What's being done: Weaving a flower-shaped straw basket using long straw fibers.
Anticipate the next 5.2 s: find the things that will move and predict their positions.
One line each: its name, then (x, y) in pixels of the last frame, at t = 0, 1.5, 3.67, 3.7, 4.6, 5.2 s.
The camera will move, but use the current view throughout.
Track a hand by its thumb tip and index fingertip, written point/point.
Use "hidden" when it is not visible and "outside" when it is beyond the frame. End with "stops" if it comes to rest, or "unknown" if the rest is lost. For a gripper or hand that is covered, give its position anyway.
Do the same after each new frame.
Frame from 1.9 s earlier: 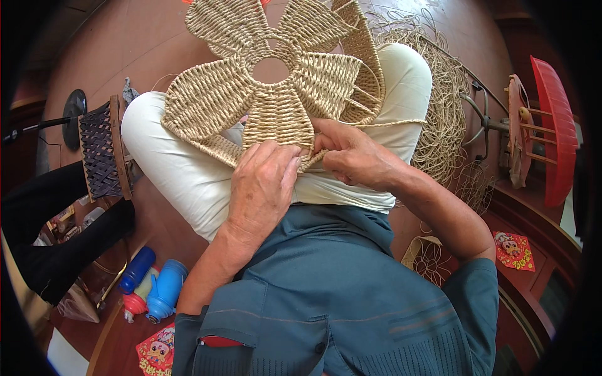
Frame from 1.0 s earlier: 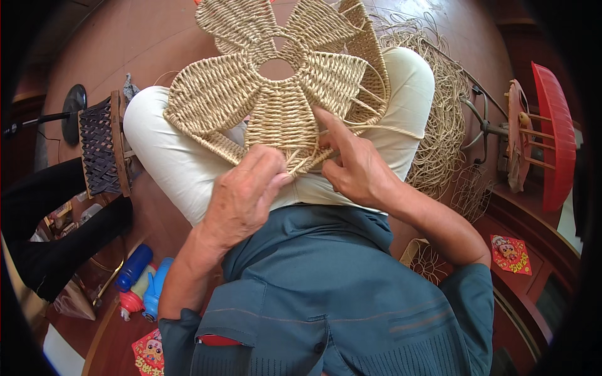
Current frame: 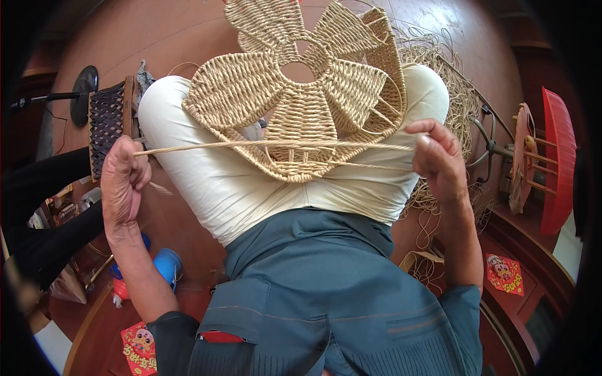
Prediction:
flower-shaped straw basket: (297, 86) (297, 86) (288, 82) (280, 87) (294, 86) (299, 87)
long twisted straw cord: (277, 144) (411, 129) (403, 149) (396, 146) (393, 158) (174, 167)
left hand: (121, 146)/(129, 165) (256, 146)/(256, 127) (290, 155)/(295, 120) (276, 157)/(279, 119) (267, 155)/(270, 117) (114, 151)/(124, 148)
right hand: (421, 138)/(407, 128) (347, 170)/(353, 167) (339, 158)/(345, 159) (327, 158)/(335, 157) (286, 152)/(289, 146) (369, 111)/(362, 103)

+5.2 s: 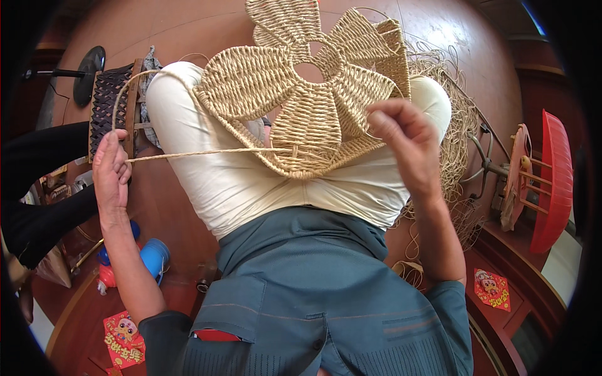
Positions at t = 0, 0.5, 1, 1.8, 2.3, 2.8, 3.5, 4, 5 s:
long twisted straw cord: (174, 155) (172, 177) (166, 166) (145, 158) (131, 79) hidden hidden hidden (137, 138)
left hand: (115, 132)/(125, 131) (104, 162)/(113, 160) (98, 145)/(107, 142) (99, 131)/(109, 132) (112, 78)/(111, 54) (264, 162)/(271, 124) (267, 156)/(274, 119) (263, 155)/(271, 111) (76, 113)/(88, 123)
right hand: (374, 116)/(368, 108) (305, 163)/(299, 154) (307, 166)/(306, 142) (273, 162)/(283, 160) (275, 153)/(283, 156) (273, 153)/(284, 157) (278, 157)/(286, 152) stops

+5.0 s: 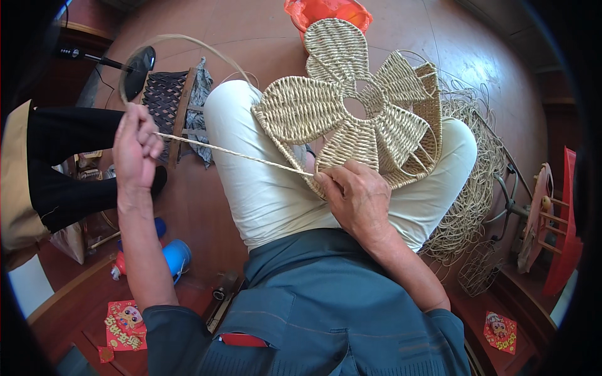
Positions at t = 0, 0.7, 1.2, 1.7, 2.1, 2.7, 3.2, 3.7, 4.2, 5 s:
long twisted straw cord: (188, 141) hidden hidden hidden hidden hidden hidden (303, 195) (313, 220) (317, 233)
left hand: (131, 104)/(143, 116) (303, 180)/(309, 145) (306, 181)/(321, 143) (316, 159)/(320, 142) (323, 156)/(322, 143) (314, 173)/(330, 145) (335, 188)/(344, 159) (241, 171)/(248, 156) (274, 183)/(290, 155) (294, 179)/(294, 174)
right hand: (321, 178)/(328, 177) (317, 177)/(327, 184) (314, 175)/(325, 180) (321, 178)/(327, 178) (324, 179)/(332, 179) (323, 180)/(335, 176) (330, 182)/(342, 185) (386, 193)/(383, 211) (351, 213)/(356, 220) (374, 191)/(379, 186)

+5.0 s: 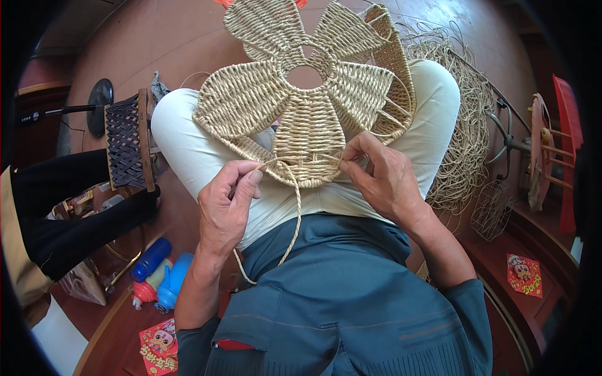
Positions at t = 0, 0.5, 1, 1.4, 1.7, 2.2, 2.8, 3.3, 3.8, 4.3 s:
flower-shaped straw basket: (305, 90) (306, 90) (305, 91) (304, 90) (304, 89) (301, 88) (303, 85) (306, 88) (300, 78) (299, 82)
long twisted straw cord: (297, 224) (298, 225) (300, 227) (303, 231) (306, 233) (308, 233) (309, 231) (313, 230) (306, 236) (235, 144)
left hand: (257, 173)/(260, 167) (270, 176)/(269, 170) (270, 182)/(270, 178) (286, 172)/(283, 169) (286, 163)/(283, 161) (287, 161)/(285, 158) (290, 158)/(288, 157) (299, 162)/(298, 157) (330, 169)/(333, 158) (103, 87)/(115, 79)
right hand: (350, 163)/(354, 156) (345, 156)/(347, 154) (323, 154)/(332, 152) (352, 167)/(358, 120) (359, 171)/(366, 114) (354, 175)/(355, 111) (350, 167)/(342, 111) (350, 166)/(328, 129) (349, 166)/(335, 128) (342, 186)/(339, 122)

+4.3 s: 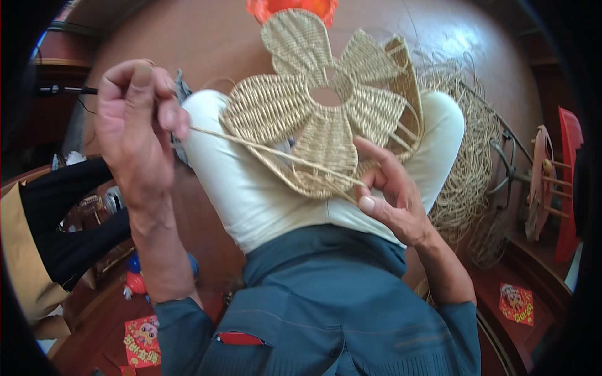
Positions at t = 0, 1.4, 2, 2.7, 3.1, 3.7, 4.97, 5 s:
long twisted straw cord: (263, 149) (420, 192) (419, 165) (438, 160) (439, 159) (438, 162) (277, 84) (277, 82)
left hand: (154, 73)/(165, 69) (341, 183)/(335, 182) (354, 177)/(339, 181) (353, 179)/(340, 180) (343, 181)/(334, 180) (332, 182)/(334, 171) (223, 84)/(235, 73) (229, 82)/(241, 72)
right hand: (351, 200)/(353, 143) (478, 167)/(474, 160) (448, 160)/(461, 124) (366, 189)/(372, 139) (364, 191)/(367, 126) (353, 188)/(362, 123) (351, 183)/(363, 177) (351, 183)/(362, 178)

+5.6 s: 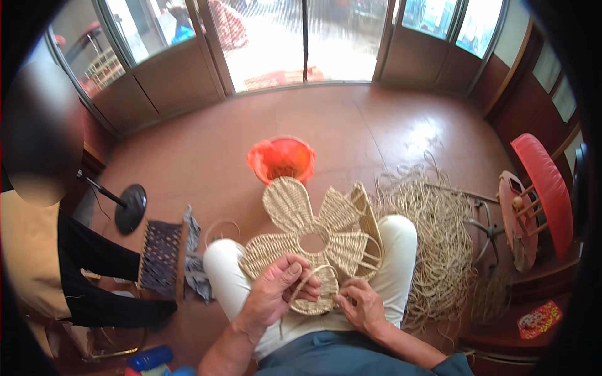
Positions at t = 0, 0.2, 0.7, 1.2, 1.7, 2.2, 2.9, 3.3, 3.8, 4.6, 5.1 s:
long twisted straw cord: (309, 275) (317, 301) (338, 310) (332, 309) (333, 310) (336, 307) (316, 308) (303, 312) (290, 308) (359, 285) (330, 291)
left hand: (295, 266)/(305, 264) (315, 287)/(320, 287) (324, 302)/(327, 292) (327, 300)/(325, 293) (327, 300)/(326, 293) (327, 302)/(327, 294) (313, 310)/(311, 304) (284, 307)/(282, 299) (264, 291)/(258, 289) (254, 282)/(253, 282) (314, 290)/(313, 288)
right hand: (338, 298)/(341, 294) (337, 297)/(340, 295) (332, 295)/(337, 298) (331, 296)/(334, 299) (333, 297)/(334, 300) (333, 297)/(334, 296) (322, 314)/(326, 300) (315, 320)/(316, 312) (337, 303)/(333, 304) (375, 277)/(375, 281) (336, 294)/(331, 273)

